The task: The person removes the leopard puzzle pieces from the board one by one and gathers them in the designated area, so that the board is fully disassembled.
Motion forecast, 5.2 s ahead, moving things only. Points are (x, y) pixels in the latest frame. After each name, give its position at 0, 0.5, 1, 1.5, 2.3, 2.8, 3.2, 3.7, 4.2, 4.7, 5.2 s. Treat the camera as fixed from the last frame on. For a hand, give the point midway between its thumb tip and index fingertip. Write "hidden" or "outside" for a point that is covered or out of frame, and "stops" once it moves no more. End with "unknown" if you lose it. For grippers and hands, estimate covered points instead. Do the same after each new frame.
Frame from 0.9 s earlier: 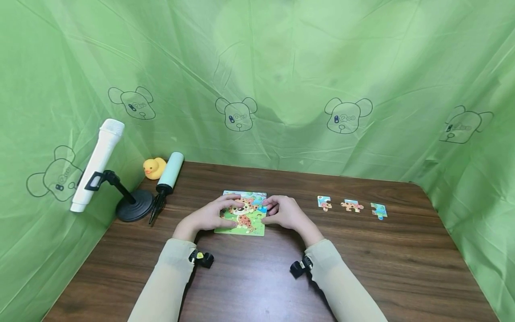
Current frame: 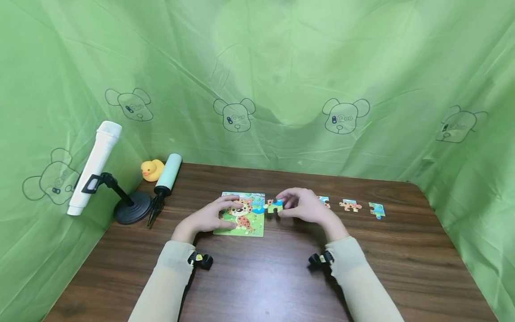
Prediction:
green and blue edge puzzle piece: (274, 206) (333, 212) (372, 214) (379, 225) (381, 229) stops
right hand: (278, 208) (337, 215) (377, 216) (387, 227) (388, 232) (387, 230) (381, 213) (340, 203) (267, 209) (243, 215) (243, 216)

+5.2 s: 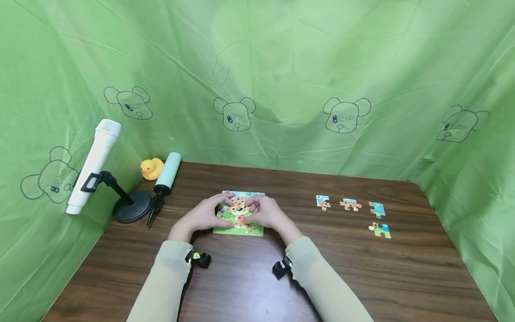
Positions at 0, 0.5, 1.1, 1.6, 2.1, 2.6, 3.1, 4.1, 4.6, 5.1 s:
leopard face puzzle piece: (240, 211) (240, 209) (239, 208) (239, 208) (242, 207) (278, 213) (325, 219) (356, 227) stops
right hand: (243, 215) (243, 215) (242, 213) (241, 212) (245, 212) (281, 216) (329, 224) (361, 230) stops

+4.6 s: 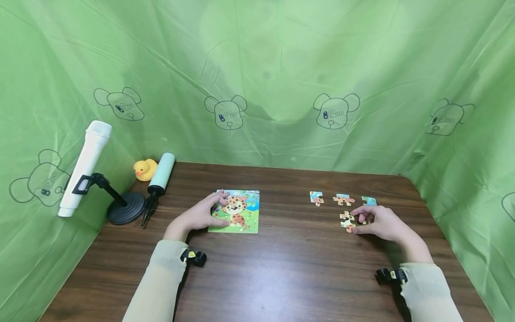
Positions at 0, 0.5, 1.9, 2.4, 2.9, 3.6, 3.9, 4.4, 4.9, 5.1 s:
right hand: (352, 225) (353, 223) (306, 218) (245, 208) (226, 207) (225, 212) stops

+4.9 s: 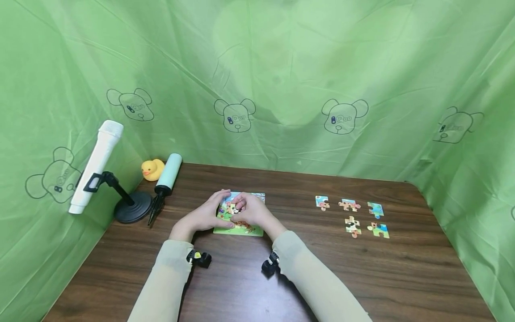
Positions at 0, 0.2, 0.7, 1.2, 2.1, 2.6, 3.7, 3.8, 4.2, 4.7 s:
green leopard cheek puzzle piece: (229, 208) (230, 208) (248, 204) (285, 207) (326, 218) (327, 222) stops
right hand: (230, 214) (231, 213) (247, 208) (287, 210) (330, 222) (331, 227) (327, 223) (323, 221) (297, 217) (257, 221)

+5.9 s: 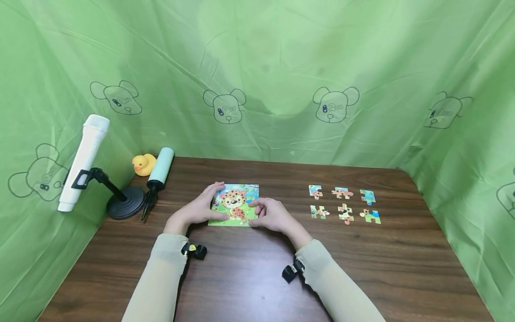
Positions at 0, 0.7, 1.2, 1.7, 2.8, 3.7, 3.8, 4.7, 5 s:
green corner puzzle piece: (250, 217) (251, 216) (251, 213) (250, 211) (373, 236) (379, 241) stops
right hand: (247, 217) (245, 215) (246, 215) (249, 215) (378, 240) (385, 246) (385, 246) (320, 202) (283, 194)

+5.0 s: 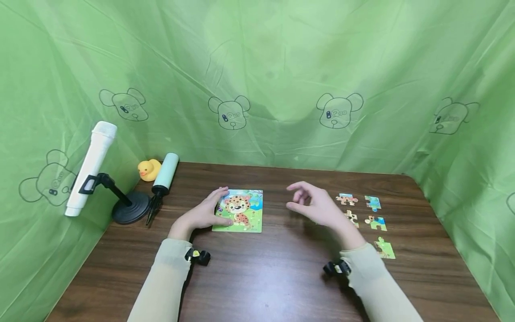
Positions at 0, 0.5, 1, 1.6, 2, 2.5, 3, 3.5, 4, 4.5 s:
leopard body puzzle piece: (238, 224) (238, 224) (238, 224) (240, 222) (241, 222) (241, 221) (240, 220) (241, 218) (246, 214) (266, 207)
right hand: (287, 199) (241, 214) (239, 224) (239, 225) (239, 225) (239, 225) (238, 223) (238, 222) (241, 218) (266, 210)

